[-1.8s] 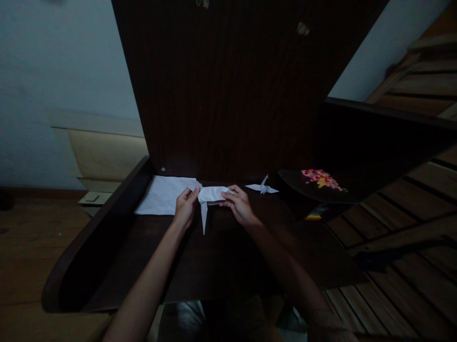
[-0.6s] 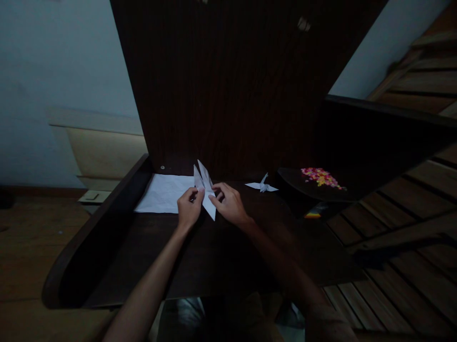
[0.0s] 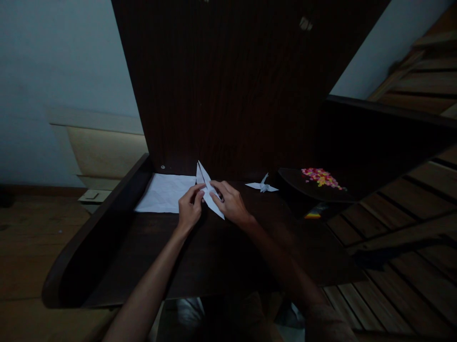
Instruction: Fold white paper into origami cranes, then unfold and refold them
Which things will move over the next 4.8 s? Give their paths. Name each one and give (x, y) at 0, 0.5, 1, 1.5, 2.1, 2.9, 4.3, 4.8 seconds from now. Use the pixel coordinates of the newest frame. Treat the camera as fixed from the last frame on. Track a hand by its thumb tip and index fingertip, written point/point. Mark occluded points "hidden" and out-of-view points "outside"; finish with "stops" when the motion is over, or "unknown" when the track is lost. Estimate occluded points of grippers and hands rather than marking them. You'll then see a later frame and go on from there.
white paper origami crane: (208, 190) (212, 193) (211, 192) (213, 189) (210, 185) (200, 188) (211, 180) (213, 185)
left hand: (204, 191)/(206, 185) (207, 197)/(213, 192) (213, 198)/(208, 193) (206, 192)/(201, 188) (206, 192)/(199, 188) (195, 189)/(190, 190) (203, 202)/(208, 199) (204, 202)/(209, 198)
right hand: (212, 195)/(207, 185) (213, 196)/(211, 195) (220, 191)/(213, 189) (221, 185)/(222, 185) (218, 190)/(216, 189) (211, 197)/(209, 198) (213, 193)/(214, 187) (225, 182)/(225, 182)

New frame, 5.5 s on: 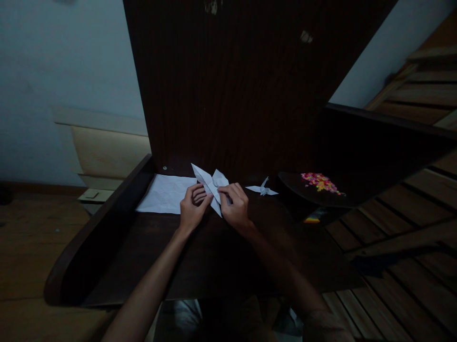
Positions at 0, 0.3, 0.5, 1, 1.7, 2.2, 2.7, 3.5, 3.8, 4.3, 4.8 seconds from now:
white paper origami crane: (213, 187) (210, 186) (210, 185) (211, 186) (209, 187) (208, 192) (213, 190) (214, 193) (198, 186) (179, 192) (171, 194)
left hand: (211, 196)/(203, 186) (204, 193)/(199, 184) (204, 191)/(203, 187) (203, 191)/(201, 189) (202, 192)/(198, 186) (200, 191)/(199, 191) (201, 189)/(198, 192) (193, 188)/(187, 188) (176, 183)/(170, 182) (147, 189)/(153, 187) (182, 196)/(179, 187)
right hand: (223, 192)/(215, 194) (223, 191)/(216, 190) (223, 189)/(219, 186) (222, 188)/(219, 188) (214, 194)/(206, 192) (213, 196)/(213, 186) (230, 184)/(226, 184) (242, 189)/(239, 179) (224, 188)/(224, 187) (205, 186)/(202, 187) (194, 197)/(186, 198)

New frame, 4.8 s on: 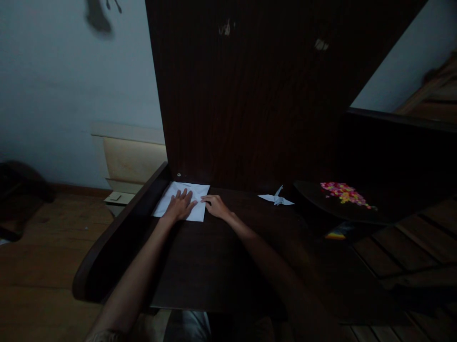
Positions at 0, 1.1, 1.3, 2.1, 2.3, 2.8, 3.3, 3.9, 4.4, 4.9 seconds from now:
white paper origami crane: (277, 199) (277, 199) (277, 199) (277, 198) (276, 201) (236, 201) (231, 200) (227, 195) (225, 197) (223, 205)
left hand: (195, 202)/(192, 193) (199, 203)/(193, 191) (200, 205)/(193, 191) (199, 201)/(193, 189) (197, 200)/(195, 189) (234, 201)/(229, 195) (221, 195)/(220, 197) (213, 191)/(213, 194) (216, 193)/(214, 195) unknown
right hand: (206, 204)/(198, 204) (195, 214)/(200, 193) (195, 213)/(200, 193) (282, 204)/(279, 198) (283, 202)/(278, 200) (244, 206)/(236, 204) (236, 202)/(231, 203) (233, 195)/(234, 196) (230, 200)/(232, 192) (233, 205)/(233, 193)

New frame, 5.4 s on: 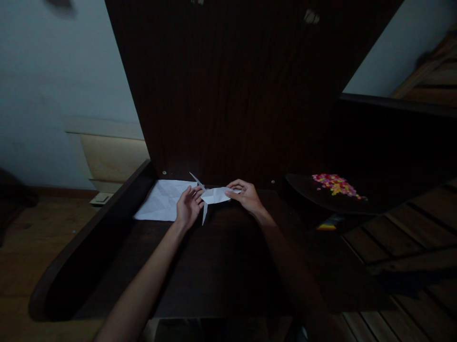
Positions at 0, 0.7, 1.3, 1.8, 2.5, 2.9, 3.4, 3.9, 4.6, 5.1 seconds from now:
left hand: (193, 187)/(201, 188) (201, 190)/(200, 196) (208, 194)/(205, 190) (208, 197)/(202, 184) (211, 198)/(214, 194) (203, 193)/(205, 197) (207, 193)/(207, 198) (205, 194)/(204, 191) (198, 195)/(200, 191) (206, 196)/(206, 193)
right hand: (225, 194)/(228, 189) (224, 196)/(221, 197) (218, 198)/(216, 194) (222, 200)/(220, 202) (221, 204)/(217, 209) (225, 200)/(221, 206) (220, 194)/(219, 192) (216, 197)/(214, 196) (223, 194)/(217, 196) (219, 195)/(224, 193)

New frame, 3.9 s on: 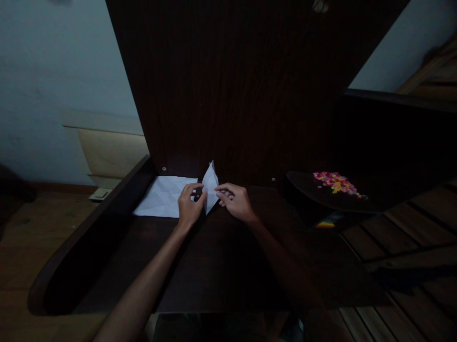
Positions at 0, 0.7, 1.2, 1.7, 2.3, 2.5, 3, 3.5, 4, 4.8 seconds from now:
white paper origami crane: (211, 187) (209, 196) (217, 191) (205, 189) (220, 191) (222, 190) (214, 184) (214, 185) (213, 187) (209, 189)
left hand: (205, 191)/(204, 187) (198, 191)/(201, 187) (206, 192)/(206, 190) (190, 186)/(189, 187) (209, 205)/(210, 202) (210, 208)/(215, 199) (215, 197)/(205, 186) (205, 189)/(205, 186) (207, 190)/(202, 189) (210, 192)/(202, 183)
right hand: (217, 194)/(214, 192) (223, 191)/(217, 193) (220, 192)/(225, 190) (227, 187)/(223, 189) (224, 191)/(225, 187) (228, 186)/(228, 183) (224, 187)/(219, 181) (222, 187)/(221, 180) (219, 189)/(222, 186) (222, 190)/(217, 192)

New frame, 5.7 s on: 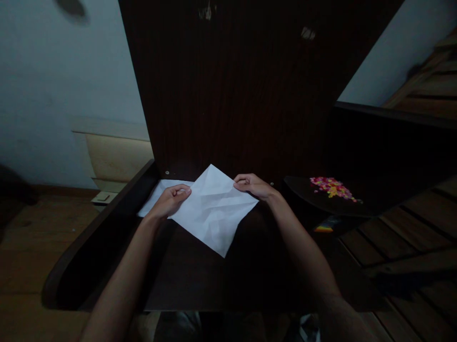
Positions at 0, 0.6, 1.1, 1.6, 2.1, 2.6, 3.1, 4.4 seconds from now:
white paper origami crane: (214, 207) (171, 203) stops
left hand: (193, 191)/(191, 194) (191, 215)/(199, 208) (186, 208)/(180, 197) (183, 204)/(173, 194) (184, 202)/(174, 190) (179, 196)/(172, 186) stops
right hand: (233, 187)/(233, 187) (209, 184)/(206, 190) (202, 189)/(201, 182) (189, 198)/(189, 188) (186, 199)/(184, 191) (180, 200)/(184, 190) (174, 204)/(186, 188) (182, 220)/(192, 201)

